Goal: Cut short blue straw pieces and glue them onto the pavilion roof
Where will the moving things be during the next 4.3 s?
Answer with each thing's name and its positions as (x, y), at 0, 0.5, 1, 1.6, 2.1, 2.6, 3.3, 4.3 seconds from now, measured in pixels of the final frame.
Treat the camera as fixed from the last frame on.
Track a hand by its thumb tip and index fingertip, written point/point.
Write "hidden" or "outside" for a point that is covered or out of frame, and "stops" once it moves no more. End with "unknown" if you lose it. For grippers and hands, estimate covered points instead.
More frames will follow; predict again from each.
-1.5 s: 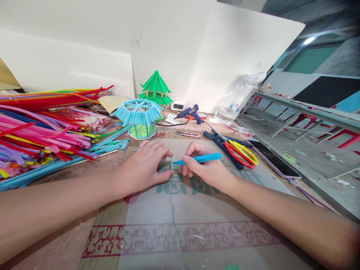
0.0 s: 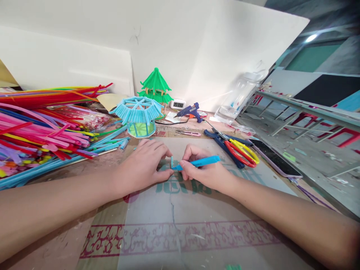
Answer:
blue marker pen: (197, 163) (198, 160) (203, 155) (199, 157) (200, 157) (202, 156) (204, 156) (200, 160)
right hand: (176, 164)/(186, 164) (177, 159)/(187, 161) (185, 148)/(181, 153) (184, 153)/(179, 154) (185, 152)/(177, 154) (186, 152)/(177, 154) (183, 156)/(190, 155) (179, 162)/(187, 163)

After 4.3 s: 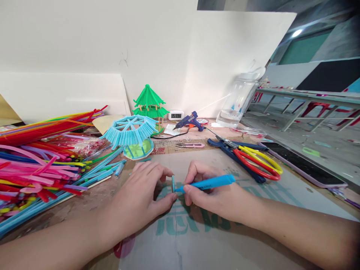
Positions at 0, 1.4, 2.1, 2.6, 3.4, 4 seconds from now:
blue marker pen: (206, 184) (207, 179) (205, 182) (204, 181) (204, 181) (203, 176)
right hand: (181, 188)/(190, 189) (186, 182)/(193, 181) (183, 186)/(191, 187) (182, 188)/(190, 186) (181, 188)/(190, 187) (182, 183)/(182, 175)

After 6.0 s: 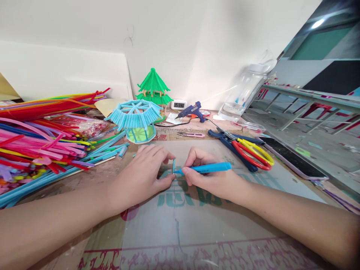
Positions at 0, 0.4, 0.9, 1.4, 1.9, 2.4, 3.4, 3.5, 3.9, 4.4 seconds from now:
right hand: (181, 170)/(190, 171) (181, 172)/(190, 172) (181, 171)/(190, 171) (181, 169)/(190, 170) (180, 173)/(189, 173) (181, 171)/(191, 172) (180, 170)/(191, 170) (181, 168)/(190, 168) (181, 167)/(189, 168) (182, 162)/(188, 163)

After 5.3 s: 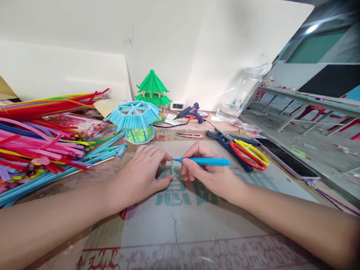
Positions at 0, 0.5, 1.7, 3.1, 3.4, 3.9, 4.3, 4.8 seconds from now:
left hand: (169, 174)/(168, 166) (169, 174)/(168, 167) (169, 174)/(168, 167) (169, 175)/(168, 166) (169, 174)/(168, 166) (169, 174)/(168, 166) (173, 172)/(175, 160) (176, 176)/(180, 162)
right hand: (181, 160)/(187, 161) (180, 160)/(186, 162) (179, 162)/(187, 165) (178, 167)/(184, 170) (180, 165)/(186, 168) (179, 166)/(185, 169) (188, 157)/(184, 155) (181, 168)/(184, 154)

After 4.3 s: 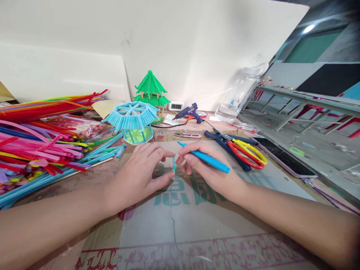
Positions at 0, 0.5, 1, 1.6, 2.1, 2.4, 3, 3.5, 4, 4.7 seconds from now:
blue marker pen: (206, 158) (198, 159) (208, 152) (203, 158) (199, 162) stops
left hand: (171, 172)/(173, 160) (174, 176)/(178, 162) (171, 176)/(170, 165) (170, 176)/(168, 166) stops
right hand: (186, 157)/(182, 155) (179, 168)/(182, 154) (191, 147)/(179, 144) (182, 161)/(185, 161) (180, 166)/(184, 168) (180, 162)/(184, 164) (179, 163)/(183, 164) (179, 165)/(183, 167) (178, 169)/(182, 171) (179, 166)/(183, 167)

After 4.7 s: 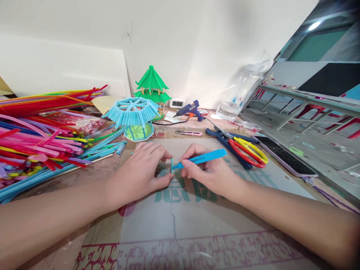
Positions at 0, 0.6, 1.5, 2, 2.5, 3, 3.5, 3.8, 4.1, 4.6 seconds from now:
blue marker pen: (200, 159) (200, 158) (198, 161) (202, 155) (201, 155) (201, 154) (204, 150) (209, 146) (209, 148) (208, 150)
left hand: (170, 172)/(167, 163) (170, 172)/(168, 163) (169, 172)/(167, 163) (170, 173)/(167, 163) (169, 173)/(167, 163) (169, 174)/(167, 164) (173, 172)/(170, 159) (145, 147)/(147, 153) (122, 148)/(117, 148) (115, 149)/(120, 149)
right hand: (180, 163)/(184, 164) (179, 163)/(184, 163) (179, 166)/(183, 169) (183, 155)/(184, 157) (181, 156)/(184, 158) (181, 155)/(184, 158) (185, 148)/(184, 153) (190, 143)/(187, 150) (190, 143)/(187, 151) (189, 148)/(186, 154)

